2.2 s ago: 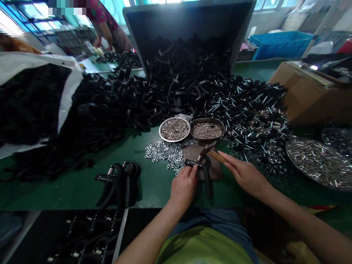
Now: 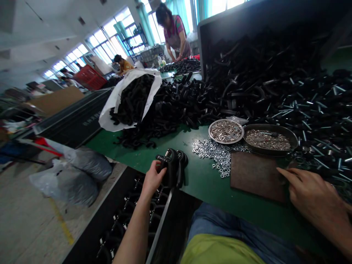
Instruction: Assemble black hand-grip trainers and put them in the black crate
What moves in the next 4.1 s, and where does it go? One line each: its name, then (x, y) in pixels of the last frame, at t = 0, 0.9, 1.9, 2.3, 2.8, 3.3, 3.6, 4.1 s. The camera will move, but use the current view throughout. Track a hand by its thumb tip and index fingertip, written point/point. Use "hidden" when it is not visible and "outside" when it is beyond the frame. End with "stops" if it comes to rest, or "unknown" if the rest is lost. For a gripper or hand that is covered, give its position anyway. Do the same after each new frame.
wooden-handled hammer: (294, 178) (347, 190) outside stops
black slotted grip handle: hidden hidden (223, 141) (210, 163) (213, 168) (235, 188) (246, 196) (256, 199)
silver coil spring: hidden hidden hidden outside (283, 193) (269, 198) (277, 190) (273, 192)
left hand: (165, 167)/(163, 164) (205, 131)/(206, 127) (223, 135)/(224, 132) (216, 165)/(214, 164) (231, 175)/(227, 170) (261, 199)/(257, 196) (263, 202)/(254, 202) (278, 207)/(270, 199)
right hand: (293, 183)/(280, 171) (307, 185)/(298, 173) outside outside (283, 192)/(276, 188) (271, 196)/(264, 193) (270, 192)/(267, 187) (268, 193)/(263, 187)

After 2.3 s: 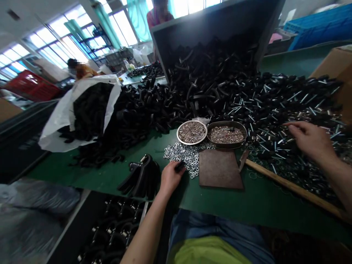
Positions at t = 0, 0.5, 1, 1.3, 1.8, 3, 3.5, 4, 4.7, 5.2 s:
black slotted grip handle: (179, 167) (177, 173) (194, 189) (206, 194) (214, 194) (216, 200) (208, 193) (207, 191) (202, 188) (202, 187)
silver coil spring: (287, 125) (232, 183) (220, 191) (227, 182) (223, 185) (218, 176) (208, 173) (202, 173) (196, 168) (197, 166)
adjustment screw with black knob: hidden hidden hidden hidden hidden hidden hidden (237, 170) (211, 179) (211, 177)
left hand: (184, 168)/(183, 167) (193, 176)/(191, 171) (215, 194)/(212, 191) (219, 196)/(214, 197) (229, 197)/(226, 190) (218, 180)/(225, 195) (206, 173)/(218, 186) (203, 172)/(205, 177) (202, 174)/(204, 177) (201, 172)/(203, 174)
right hand: (288, 127)/(283, 127) (230, 182)/(228, 180) (220, 189)/(218, 187) (221, 185)/(221, 180) (219, 187)/(216, 182) (225, 193)/(219, 179) (269, 143)/(267, 140) (241, 170)/(236, 164) (212, 180)/(210, 172) (214, 179)/(211, 170)

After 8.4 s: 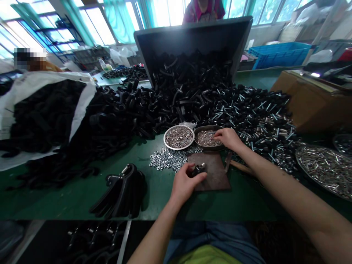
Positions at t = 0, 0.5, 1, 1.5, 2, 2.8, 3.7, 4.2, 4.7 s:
wooden-handled hammer: (245, 169) (245, 169) (245, 169) (265, 178) (243, 164) (245, 171) (270, 185) stops
black slotted grip handle: (194, 172) (195, 185) (196, 185) (202, 184) (202, 181) (202, 181) (224, 191) (219, 189) (214, 210)
silver coil spring: (203, 166) (197, 163) (200, 163) (208, 172) (209, 171) (209, 170) (214, 166) (213, 165) (205, 177)
adjustment screw with black knob: (197, 178) (187, 169) (193, 171) (206, 187) (206, 187) (206, 186) hidden hidden hidden
black hooked grip handle: hidden hidden hidden hidden hidden hidden hidden (115, 129) (194, 190)
left hand: (203, 174)/(197, 166) (184, 166)/(195, 170) (190, 167)/(197, 171) (209, 193)/(204, 174) (209, 192)/(202, 176) (209, 192)/(200, 177) (119, 142)/(117, 137) (121, 129)/(118, 124) (216, 199)/(201, 178)
right hand: (215, 138)/(214, 138) (204, 168)/(202, 170) (205, 169)/(205, 170) (221, 170)/(221, 167) (245, 168)/(243, 165) (245, 175)/(240, 164) (213, 175)/(212, 173) (213, 171)/(212, 172) (214, 183)/(209, 186)

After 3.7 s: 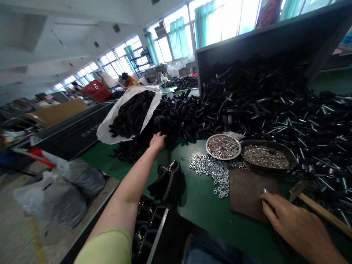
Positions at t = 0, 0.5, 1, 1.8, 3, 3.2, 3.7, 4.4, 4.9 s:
wooden-handled hammer: (327, 215) (327, 215) (327, 215) (327, 215) (327, 215) (327, 215) (327, 215) (327, 215) (335, 217)
black slotted grip handle: (281, 231) (274, 225) (270, 249) (265, 244) (260, 228) stops
silver coil spring: (265, 192) (265, 190) (258, 201) (248, 206) (251, 196) stops
black hooked grip handle: hidden (174, 130) (246, 213) (242, 214) (244, 212) (244, 212) (244, 212) (244, 212) (244, 195)
left hand: (171, 141)/(170, 136) (178, 131)/(176, 126) (279, 237)/(252, 201) (263, 241)/(244, 187) (216, 149)/(215, 148) (216, 149)/(216, 149) (221, 153)/(219, 152) (247, 202)/(245, 204) (250, 208)/(252, 209)
right hand: (266, 203)/(263, 200) (267, 198)/(265, 198) (276, 216)/(265, 216) (254, 213)/(246, 222) (230, 149)/(229, 152) (224, 147)/(223, 149) (244, 154)/(241, 155) (248, 186)/(249, 189) (317, 210)/(325, 209)

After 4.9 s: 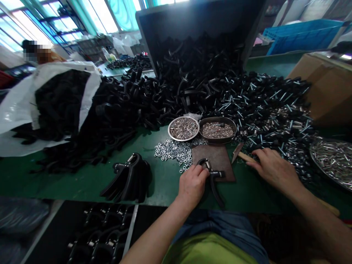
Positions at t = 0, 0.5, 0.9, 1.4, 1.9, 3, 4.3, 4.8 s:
wooden-handled hammer: (253, 161) (240, 158) (231, 180) (237, 183) (281, 173) (247, 153) stops
black slotted grip handle: (214, 187) (215, 188) (215, 190) (215, 192) (194, 168) (199, 177) stops
adjustment screw with black knob: (221, 174) (222, 174) (214, 168) (205, 161) (197, 155) hidden hidden hidden
black hooked grip handle: (200, 166) (201, 168) (200, 174) (200, 174) (211, 177) (216, 177) stops
left hand: (206, 175)/(208, 175) (203, 181)/(209, 170) (201, 181)/(201, 167) (201, 181)/(201, 164) (211, 175)/(209, 168) (213, 133)/(212, 131) (204, 152)/(204, 152) (205, 152)/(205, 152)
right hand: (247, 161)/(251, 158) (239, 161)/(230, 154) (235, 180)/(223, 170) (238, 183)/(226, 172) (253, 160)/(250, 154) (218, 130)/(217, 129) (213, 161)/(215, 160) (217, 129)/(217, 129)

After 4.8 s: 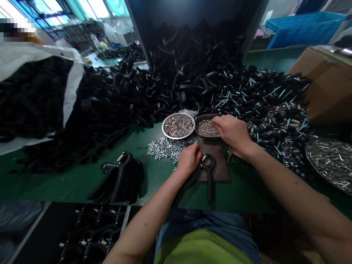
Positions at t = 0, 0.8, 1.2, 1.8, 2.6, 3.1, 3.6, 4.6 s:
wooden-handled hammer: (237, 153) (237, 153) (237, 153) (237, 153) (237, 153) (263, 174) (252, 146) (230, 187)
black slotted grip handle: (193, 178) hidden hidden hidden hidden (196, 169) (193, 168) (196, 172)
left hand: (200, 151)/(200, 151) (207, 167)/(205, 166) (208, 167)/(205, 166) (207, 167)/(203, 165) (208, 168)/(204, 165) (205, 171)/(206, 161) (195, 179)/(205, 165) (196, 180)/(197, 177)
right hand: (213, 127)/(213, 127) (216, 134)/(215, 132) (216, 128)/(215, 128) (207, 154)/(207, 154) (206, 155)/(207, 154) (230, 159)/(231, 152) (256, 156)/(248, 146) (244, 180)/(231, 165)

